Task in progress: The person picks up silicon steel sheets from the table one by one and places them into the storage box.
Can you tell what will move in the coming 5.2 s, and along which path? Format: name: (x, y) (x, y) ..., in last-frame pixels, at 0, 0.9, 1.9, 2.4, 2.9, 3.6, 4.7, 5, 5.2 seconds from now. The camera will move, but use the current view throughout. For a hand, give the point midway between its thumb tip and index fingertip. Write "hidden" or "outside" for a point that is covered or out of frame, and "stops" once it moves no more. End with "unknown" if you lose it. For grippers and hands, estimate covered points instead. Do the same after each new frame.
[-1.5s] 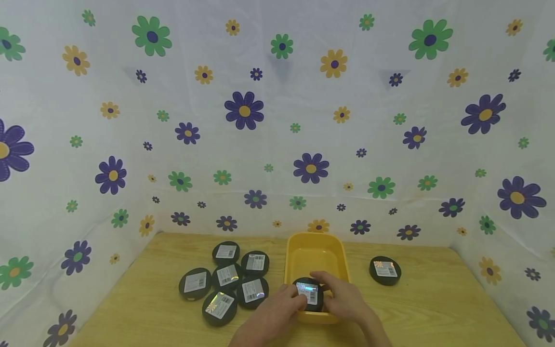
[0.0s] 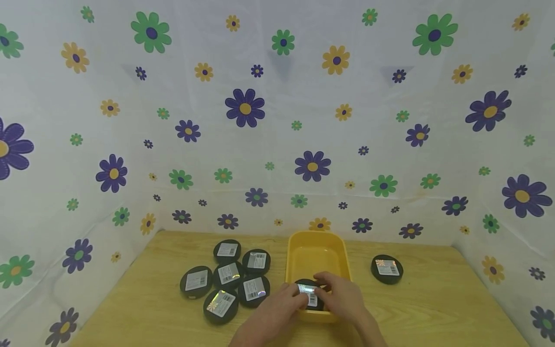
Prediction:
black round disc with white label: (387, 269) (387, 269) (387, 269) (387, 269) (385, 268) (385, 267) (381, 265) (378, 262) (376, 260)
right hand: (302, 278) (307, 274) (342, 253) (361, 253) (367, 261) (365, 257) (361, 255) (358, 253) (356, 251)

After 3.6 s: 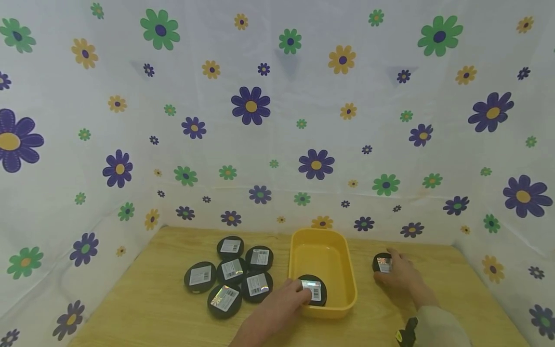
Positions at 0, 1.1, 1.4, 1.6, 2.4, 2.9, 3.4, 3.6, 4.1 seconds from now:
black round disc with white label: (387, 265) (383, 262) (380, 260) (378, 258) (373, 243) (362, 241) (346, 249) (340, 254) (327, 266)
right hand: (366, 256) (363, 253) (359, 251) (357, 249) (353, 235) (343, 234) (327, 242) (321, 247) (309, 259)

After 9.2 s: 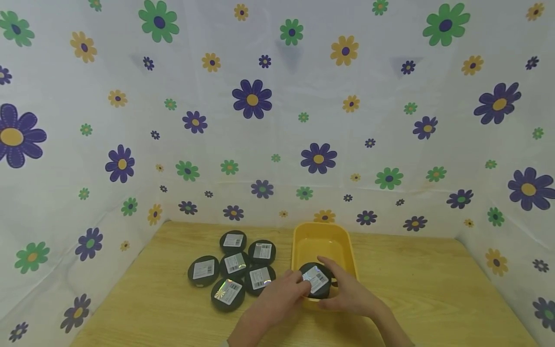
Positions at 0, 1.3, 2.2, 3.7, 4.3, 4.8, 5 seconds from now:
left hand: (296, 289) (295, 290) (297, 291) (297, 290) (290, 288) (264, 268) (256, 264)
right hand: (306, 272) (334, 289) (335, 299) (334, 295) stops

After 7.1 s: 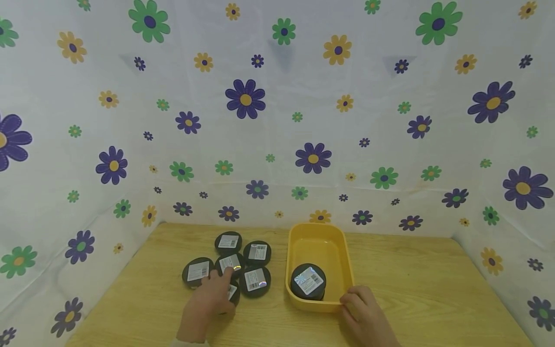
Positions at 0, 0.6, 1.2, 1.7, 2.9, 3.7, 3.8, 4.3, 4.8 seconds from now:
black round disc with white label: (224, 295) (224, 295) (231, 285) (249, 263) (281, 235) (302, 233) (303, 234) (307, 237) (308, 240)
left hand: (227, 284) (228, 285) (235, 277) (253, 254) (281, 229) (299, 228) (300, 229) (305, 232) (306, 236)

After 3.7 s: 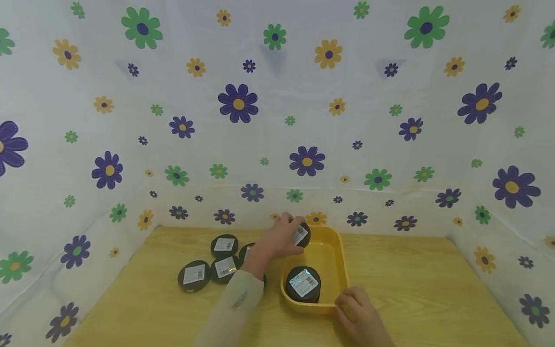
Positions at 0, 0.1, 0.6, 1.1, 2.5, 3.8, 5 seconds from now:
black round disc with white label: (296, 236) (297, 237) (302, 240) (303, 243) (301, 251) stops
left hand: (294, 231) (295, 232) (300, 234) (301, 238) (299, 246) (299, 244) (295, 233)

